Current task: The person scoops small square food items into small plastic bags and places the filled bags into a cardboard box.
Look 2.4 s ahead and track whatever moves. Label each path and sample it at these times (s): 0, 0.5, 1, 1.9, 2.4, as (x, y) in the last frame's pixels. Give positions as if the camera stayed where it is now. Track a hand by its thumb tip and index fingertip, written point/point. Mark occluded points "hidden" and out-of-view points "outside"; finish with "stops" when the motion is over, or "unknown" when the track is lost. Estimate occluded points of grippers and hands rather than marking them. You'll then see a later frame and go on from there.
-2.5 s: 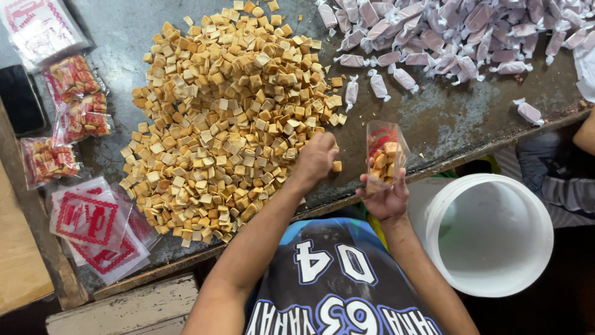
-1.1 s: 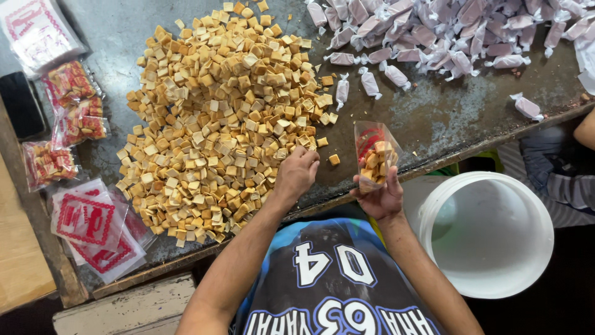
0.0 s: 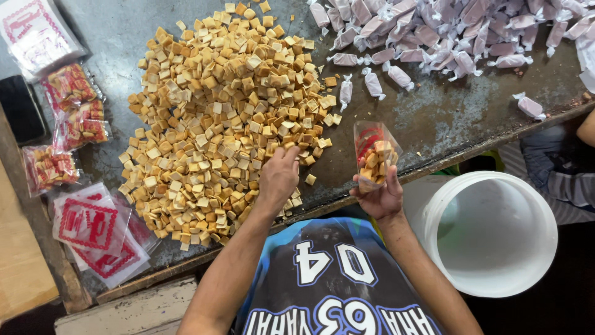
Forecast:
clear red-printed plastic bag: (376, 156) (355, 162) (362, 165) (353, 177) (300, 160)
left hand: (296, 163)/(299, 153) (306, 161)/(311, 153) (305, 158)/(306, 155) (314, 176)/(334, 134) (298, 145)/(294, 151)
right hand: (395, 168)/(371, 154) (375, 173)/(352, 160) (383, 175)/(358, 160) (377, 163)/(338, 174) (305, 167)/(301, 138)

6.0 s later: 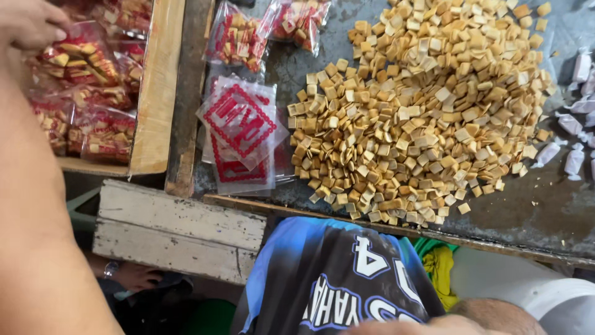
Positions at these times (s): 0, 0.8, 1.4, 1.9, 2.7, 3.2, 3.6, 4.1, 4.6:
clear red-printed plastic bag: (79, 58) (133, 9) hidden hidden hidden hidden hidden hidden hidden
clear red-printed plastic bag: (240, 118) (240, 118) (240, 118) (240, 118) (240, 118) (236, 126) (218, 111) (209, 113) (226, 113)
left hand: (69, 35)/(75, 38) (130, 22)/(128, 15) (371, 180)/(383, 172) (348, 214)/(342, 208) (395, 192)/(396, 187) (253, 154)/(226, 151) (232, 148)/(206, 142) (199, 143)/(189, 143) (201, 140)/(185, 140)

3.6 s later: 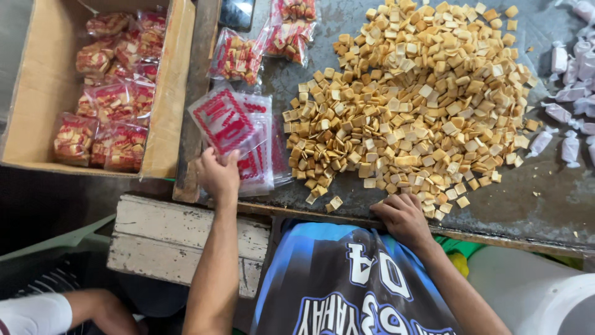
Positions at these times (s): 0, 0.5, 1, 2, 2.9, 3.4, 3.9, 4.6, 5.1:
clear red-printed plastic bag: (223, 120) (215, 124) (230, 124) (224, 130) (222, 124) (425, 182) (469, 208) (529, 205) (542, 213)
left hand: (237, 155)/(213, 149) (207, 152)/(199, 152) (209, 149)/(195, 150) (209, 148)/(199, 149) (214, 143)/(213, 143) (402, 175)/(401, 173) (462, 188)/(458, 187) (446, 175)/(447, 172) (417, 153)/(418, 149)
right hand: (376, 213)/(374, 211) (390, 211)/(390, 205) (411, 207)/(412, 202) (400, 213)/(400, 209) (381, 210)/(381, 203) (412, 206)/(411, 199) (476, 217)/(466, 208) (511, 213)/(518, 219) (535, 230)/(543, 221)

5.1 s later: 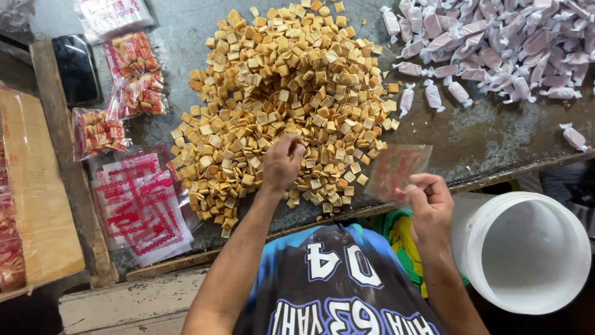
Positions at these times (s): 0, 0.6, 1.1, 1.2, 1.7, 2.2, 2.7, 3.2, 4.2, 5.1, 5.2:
clear red-printed plastic bag: (398, 173) (390, 166) (393, 167) (396, 166) (385, 169) (366, 179) (362, 181) (375, 176) (385, 178) (378, 178) (380, 178)
left hand: (304, 149)/(304, 145) (301, 144)/(302, 144) (307, 135)/(304, 129) (307, 138)/(304, 133) (302, 144)/(295, 137) (307, 145)/(304, 139) (286, 136)/(292, 138) (301, 150)/(303, 146) (290, 147)/(289, 146) (318, 144)/(316, 143) (335, 149)/(332, 145)
right hand: (408, 186)/(410, 176) (388, 186)/(385, 177) (389, 183)/(385, 178) (392, 183)/(388, 178) (381, 183)/(378, 178) (362, 193)/(358, 188) (370, 194)/(367, 186) (386, 188)/(382, 181) (368, 195)/(368, 185) stops

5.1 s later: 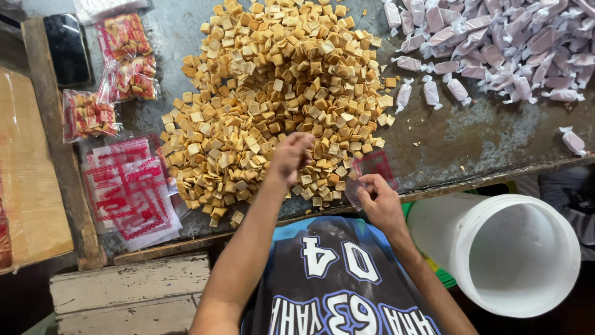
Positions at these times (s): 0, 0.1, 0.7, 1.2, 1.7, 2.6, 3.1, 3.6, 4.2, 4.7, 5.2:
clear red-printed plastic bag: (371, 175) (373, 174) (380, 169) (382, 166) (347, 162) (474, 211) (436, 201) (424, 186) (403, 198) (406, 197) (410, 188)
handful of square crackers: hidden hidden hidden hidden hidden hidden hidden hidden (335, 139) (310, 149) (312, 125)
left hand: (312, 138)/(310, 137) (329, 144)/(327, 139) (322, 144)/(321, 139) (353, 181)/(353, 173) (330, 170)/(333, 163) (436, 150)/(446, 143) (348, 159)/(349, 149) (315, 131)/(312, 128) (353, 141)/(344, 134) (311, 136)/(318, 136) (328, 128)/(324, 124)
right hand: (361, 191)/(360, 182) (364, 191)/(363, 182) (368, 181)/(370, 175) (353, 180)/(352, 180) (346, 182)/(346, 182) (469, 201)/(451, 187) (451, 188)/(432, 188) (438, 180)/(414, 181) (416, 186)/(397, 188) (419, 184)/(402, 184) (423, 171)/(404, 175)

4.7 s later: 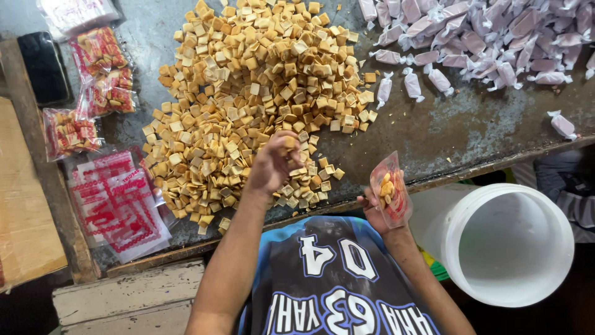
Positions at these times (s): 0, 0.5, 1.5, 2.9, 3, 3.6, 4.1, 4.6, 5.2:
clear red-printed plastic bag: (390, 190) (394, 181) (374, 186) (384, 177) (387, 176) (382, 179) (352, 180) (333, 175) (381, 171)
handful of square crackers: (289, 149) (292, 123) (284, 137) (275, 138) (276, 136) (282, 130) (275, 147) (309, 174) hidden
left hand: (288, 135)/(296, 134) (308, 125)/(304, 121) (301, 144)/(295, 140) (296, 143)/(284, 141) (293, 140)/(285, 138) (294, 137)/(295, 129) (281, 143)/(284, 131) (318, 182)/(320, 170) (308, 142)/(316, 133)
right hand: (403, 176)/(385, 178) (406, 162)/(387, 168) (387, 166)/(370, 175) (395, 157)/(377, 162) (396, 157)/(378, 161) (395, 157)/(378, 168) (375, 155)/(357, 182) (359, 163)/(343, 171) (388, 162)/(365, 161)

